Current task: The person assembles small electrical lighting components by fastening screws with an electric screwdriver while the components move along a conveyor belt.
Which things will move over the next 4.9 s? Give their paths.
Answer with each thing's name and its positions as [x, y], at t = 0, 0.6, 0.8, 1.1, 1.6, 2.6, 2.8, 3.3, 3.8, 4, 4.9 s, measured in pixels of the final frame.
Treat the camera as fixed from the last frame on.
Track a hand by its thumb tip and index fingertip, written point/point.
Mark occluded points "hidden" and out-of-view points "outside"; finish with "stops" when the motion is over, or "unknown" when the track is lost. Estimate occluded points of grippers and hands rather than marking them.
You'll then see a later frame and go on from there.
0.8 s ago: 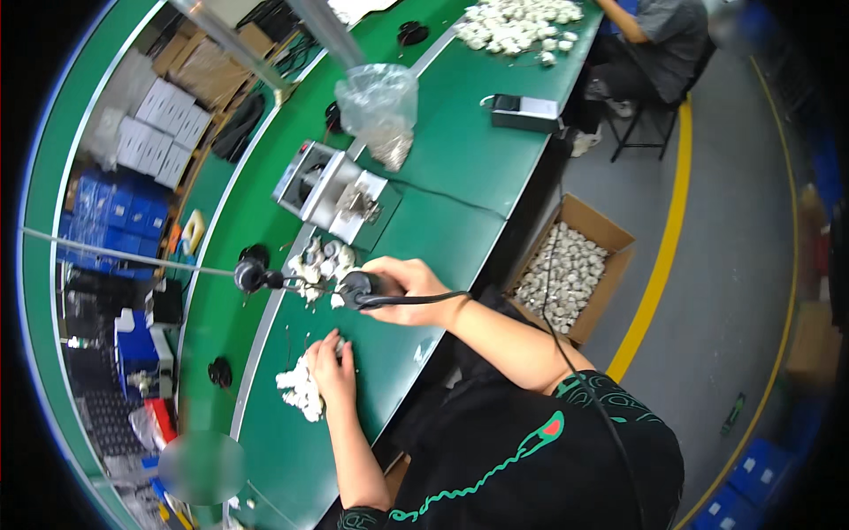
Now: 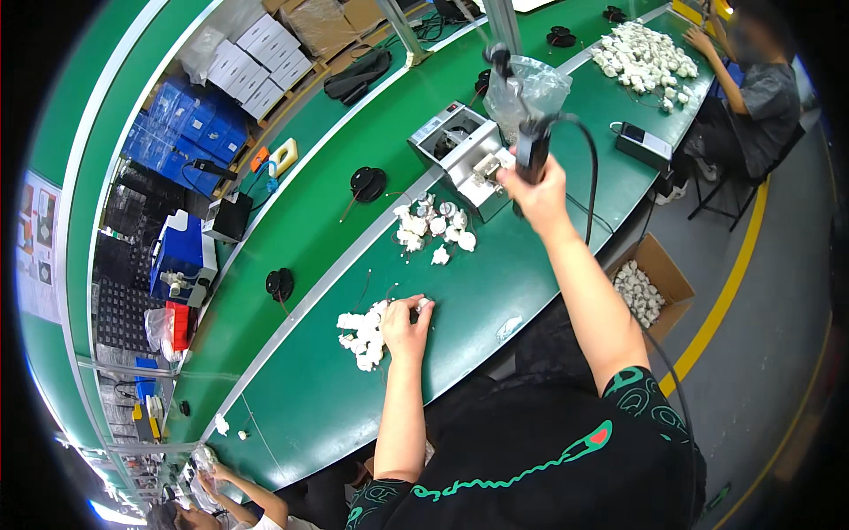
black electric screwdriver: [531, 154] [507, 123] [495, 176] [437, 244] [417, 249] [417, 250] [471, 210] [541, 214] [544, 121] [515, 106] [462, 210]
small white lamp socket: [423, 305] [433, 306] [437, 303] [437, 303] [438, 302] [440, 302] [432, 309] [411, 324] stops
small white lamp socket: [440, 256] [440, 256] [440, 256] [440, 256] [440, 256] [440, 256] [440, 256] [440, 256] [456, 267] [462, 271] [471, 270]
left hand: [431, 307]/[418, 303] [440, 313]/[427, 301] [447, 311]/[432, 297] [451, 309]/[436, 297] [453, 308]/[438, 299] [455, 307]/[441, 300] [445, 313]/[432, 302] [460, 282]/[435, 256] [466, 273]/[462, 263] [471, 273]/[462, 262] [489, 272]/[474, 261]
right hand: [498, 174]/[512, 166] [477, 150]/[487, 133] [464, 204]/[466, 174] [413, 277]/[405, 243] [398, 276]/[394, 247] [399, 276]/[397, 253] [440, 232]/[446, 208] [507, 224]/[519, 201] [508, 132]/[521, 116] [486, 117]/[499, 102] [435, 234]/[433, 198]

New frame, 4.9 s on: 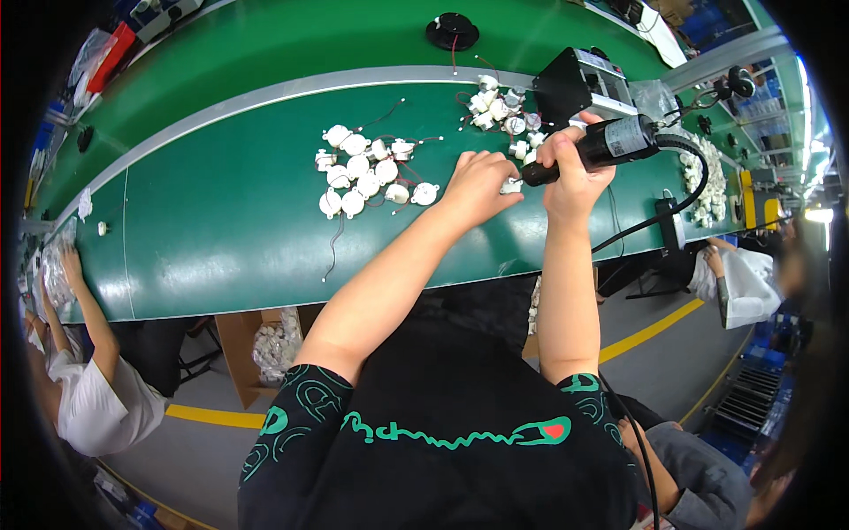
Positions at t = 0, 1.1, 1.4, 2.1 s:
black electric screwdriver: [600, 147] [584, 144] [553, 143] [596, 165]
small white lamp socket: [511, 185] [513, 183] [499, 185] [500, 205]
left hand: [517, 199]/[512, 179] [521, 199]/[513, 179] [512, 193]/[505, 176] [495, 199]/[499, 195]
right hand: [554, 137]/[579, 112] [531, 136]/[554, 119] [508, 138]/[526, 129] [562, 161]/[581, 151]

